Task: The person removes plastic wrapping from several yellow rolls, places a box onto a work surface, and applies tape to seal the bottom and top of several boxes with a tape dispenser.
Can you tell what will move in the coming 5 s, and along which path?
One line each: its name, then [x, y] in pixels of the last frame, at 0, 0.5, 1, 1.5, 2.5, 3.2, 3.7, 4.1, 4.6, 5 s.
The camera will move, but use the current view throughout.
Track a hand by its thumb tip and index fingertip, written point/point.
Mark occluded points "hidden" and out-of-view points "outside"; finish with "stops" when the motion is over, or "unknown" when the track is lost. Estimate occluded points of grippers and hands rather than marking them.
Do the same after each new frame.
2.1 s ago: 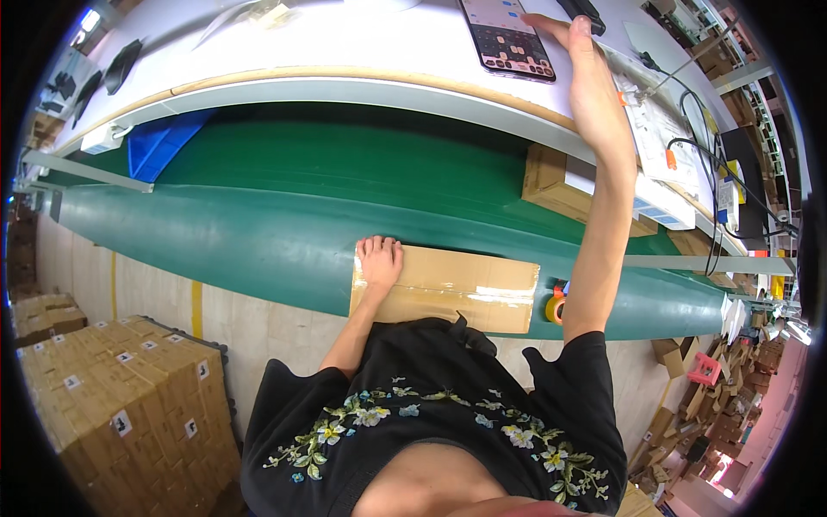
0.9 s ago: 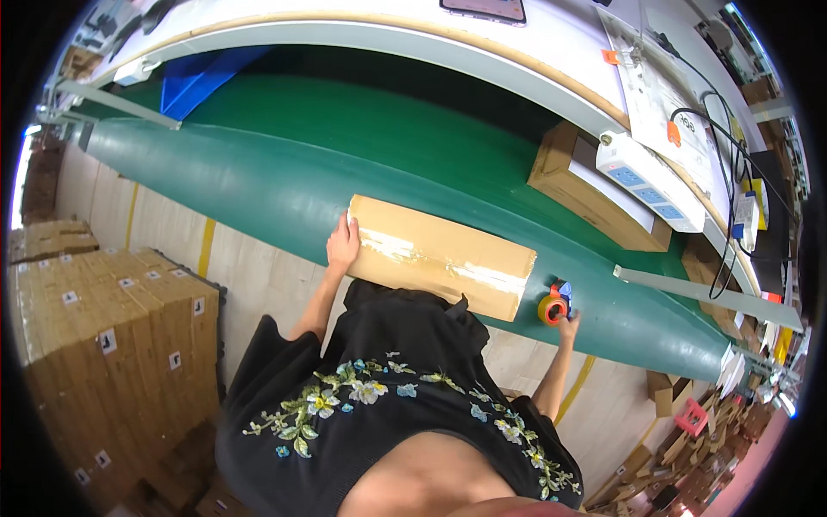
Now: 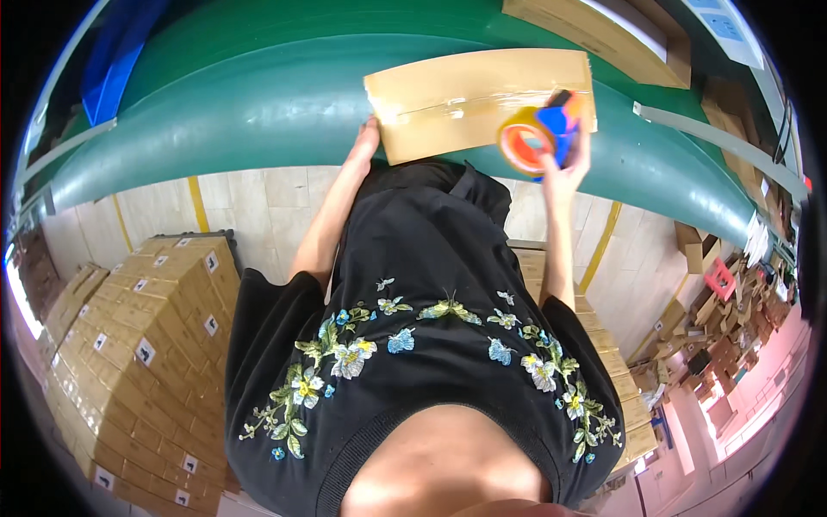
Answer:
long brown cardboard box: [481, 103] [491, 101] [491, 101] [491, 101] [491, 106] [484, 99] [358, 114] [359, 105] stops
blue and orange tape dispenser: [540, 136] [419, 142] [390, 137] [388, 135] [480, 203] [607, 95] [469, 76] [451, 85] [479, 98] [478, 100]
left hand: [365, 113]/[374, 113] [416, 105]/[420, 106] [397, 61]/[392, 61] [393, 64]/[394, 58] [380, 79]/[391, 71] [371, 121]/[390, 115] [340, 77]/[338, 78] [428, 80]/[435, 83] [438, 27]/[433, 31] [433, 24]/[426, 12]
right hand: [556, 151]/[586, 119] [426, 166]/[446, 119] [393, 152]/[423, 125] [390, 149]/[418, 122] [504, 191]/[510, 181] [624, 87]/[608, 74] [489, 64]/[477, 47] [449, 126]/[456, 81] [456, 128]/[478, 95] [453, 125]/[474, 92]

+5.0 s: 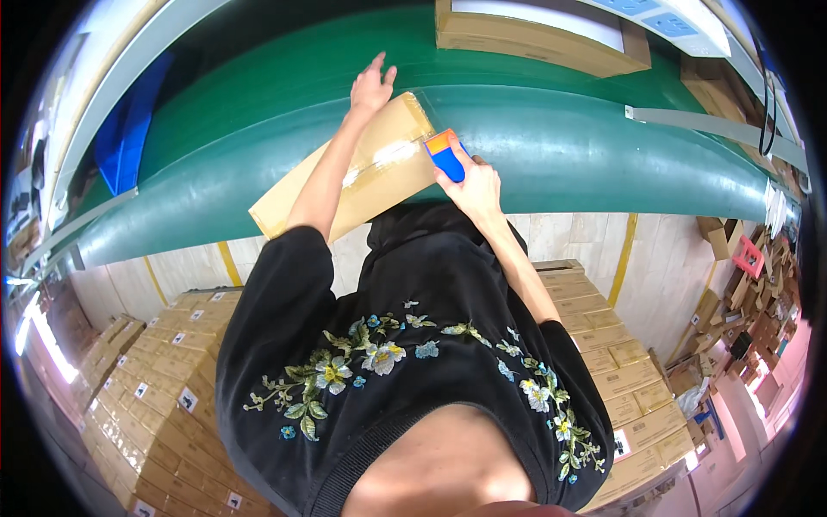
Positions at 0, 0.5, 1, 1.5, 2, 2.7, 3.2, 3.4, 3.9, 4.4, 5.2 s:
long brown cardboard box: [355, 165] [354, 173] [354, 162] [353, 176] [339, 163] [331, 176] [235, 186] stops
long brown cardboard box: [543, 28] [543, 28] [543, 28] [543, 28] [543, 28] [543, 28] [543, 28] [543, 28] [490, 36] [436, 155] [439, 155]
blue and orange tape dispenser: [447, 156] [473, 211] [445, 164] [458, 181] [507, 192] [535, 210] [485, 171] [488, 178] [618, 205] [524, 174] [508, 102]
left hand: [404, 71]/[396, 59] [405, 85]/[402, 84] [432, 125]/[414, 105] [444, 167]/[447, 137] [428, 168]/[426, 150] [426, 166]/[430, 156] [331, 174]/[338, 157] [427, 90]/[437, 54] [483, 81]/[492, 76] [377, 198]/[346, 161] [389, 149]/[327, 120]
right hand: [441, 172]/[455, 135] [469, 221]/[479, 190] [444, 175]/[450, 168] [450, 183]/[462, 168] [499, 180]/[512, 166] [542, 192]/[548, 179] [484, 155]/[486, 132] [489, 167]/[488, 138] [651, 212]/[638, 178] [547, 156]/[511, 138] [526, 74]/[512, 92]

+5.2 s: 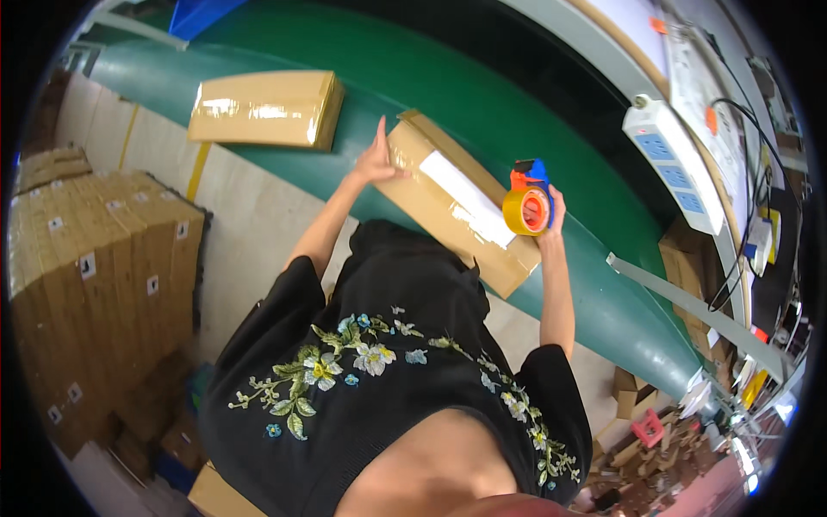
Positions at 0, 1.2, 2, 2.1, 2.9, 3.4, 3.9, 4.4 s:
long brown cardboard box: [459, 204] [451, 203] [451, 203] [452, 205] [464, 211] [451, 209] [458, 208] [445, 216]
blue and orange tape dispenser: [529, 200] [440, 186] [460, 208] [462, 207] [535, 293] [537, 294] [527, 281] [523, 271]
left hand: [413, 175]/[384, 118] [428, 165]/[430, 171] [393, 136]/[388, 140] [398, 137]/[389, 136] [389, 119]/[377, 112] [371, 113]/[360, 116] [407, 131]/[391, 103] [477, 235]/[493, 215]
right hand: [556, 189]/[536, 195] [441, 203]/[444, 161] [460, 222]/[465, 186] [461, 221]/[466, 186] [536, 311]/[542, 279] [540, 313]/[541, 280] [519, 283]/[519, 259] [512, 275]/[520, 266]

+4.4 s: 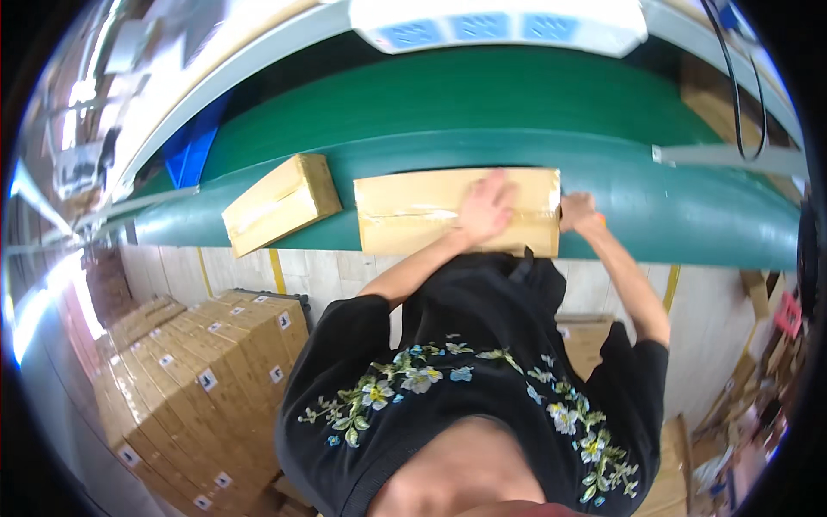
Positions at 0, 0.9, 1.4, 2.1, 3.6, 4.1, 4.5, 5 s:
blue and orange tape dispenser: [575, 215] [534, 227] [556, 242] [548, 210] [549, 285] [534, 270] [535, 269] [546, 265]
left hand: [504, 208]/[507, 181] [528, 193]/[532, 203] [554, 164]/[546, 169] [548, 163]/[547, 159] [542, 161]/[540, 158] [551, 206]/[542, 192] [551, 185]/[561, 174] [358, 179]/[370, 180]
right hand: [566, 225]/[570, 212] [529, 239]/[553, 201] [545, 250]/[573, 220] [541, 219]/[569, 200] [538, 294]/[566, 270] [534, 260]/[538, 255] [528, 260]/[537, 253] [541, 270]/[556, 227]

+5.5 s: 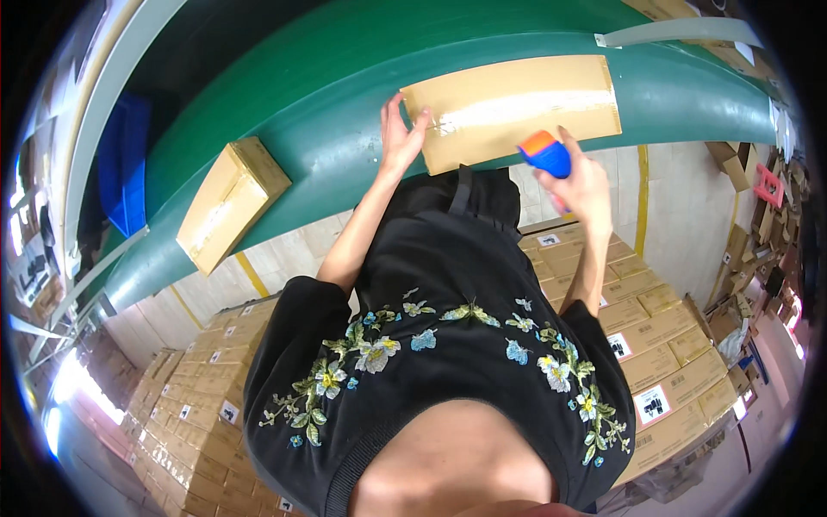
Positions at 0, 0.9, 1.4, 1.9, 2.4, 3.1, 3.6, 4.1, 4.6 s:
blue and orange tape dispenser: [545, 156] [438, 160] [440, 171] [455, 197] [450, 209] [448, 216] [635, 188] [619, 105] [625, 107]
left hand: [430, 113]/[390, 95] [428, 69]/[422, 68] [432, 83]/[433, 74] [421, 77]/[422, 68] [436, 121]/[409, 99] [429, 126]/[404, 111] [402, 182]/[423, 186] [381, 126]/[393, 125] [392, 140]/[416, 142]
right hand: [543, 174]/[566, 128] [429, 175]/[462, 148] [432, 189]/[462, 159] [448, 198]/[468, 178] [444, 224]/[470, 192] [438, 187]/[444, 183] [645, 171]/[638, 168] [628, 96]/[618, 93] [596, 82]/[606, 74]

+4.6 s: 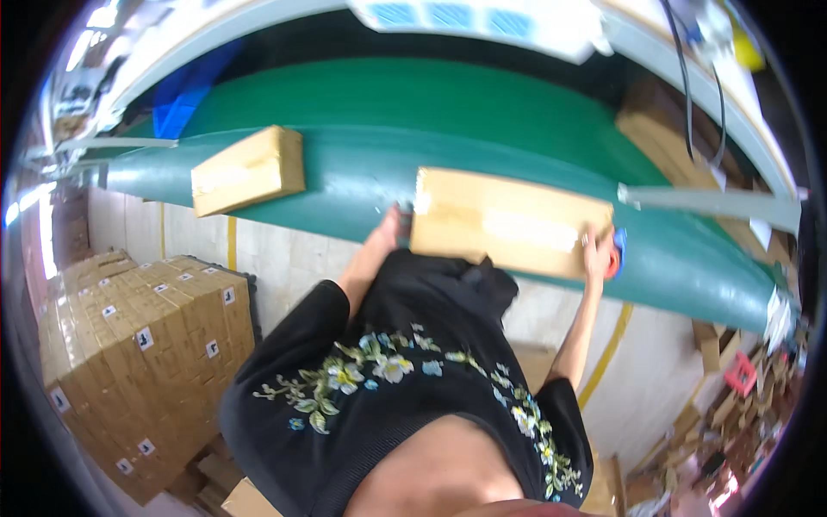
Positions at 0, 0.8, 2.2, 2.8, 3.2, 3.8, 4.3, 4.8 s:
long brown cardboard box: [512, 224] [255, 187] [238, 195] stops
left hand: [395, 202]/[415, 213] [184, 187]/[192, 191] [192, 194]/[179, 196] unknown
right hand: [595, 219]/[610, 215] [320, 166]/[336, 146] outside outside outside outside outside unknown

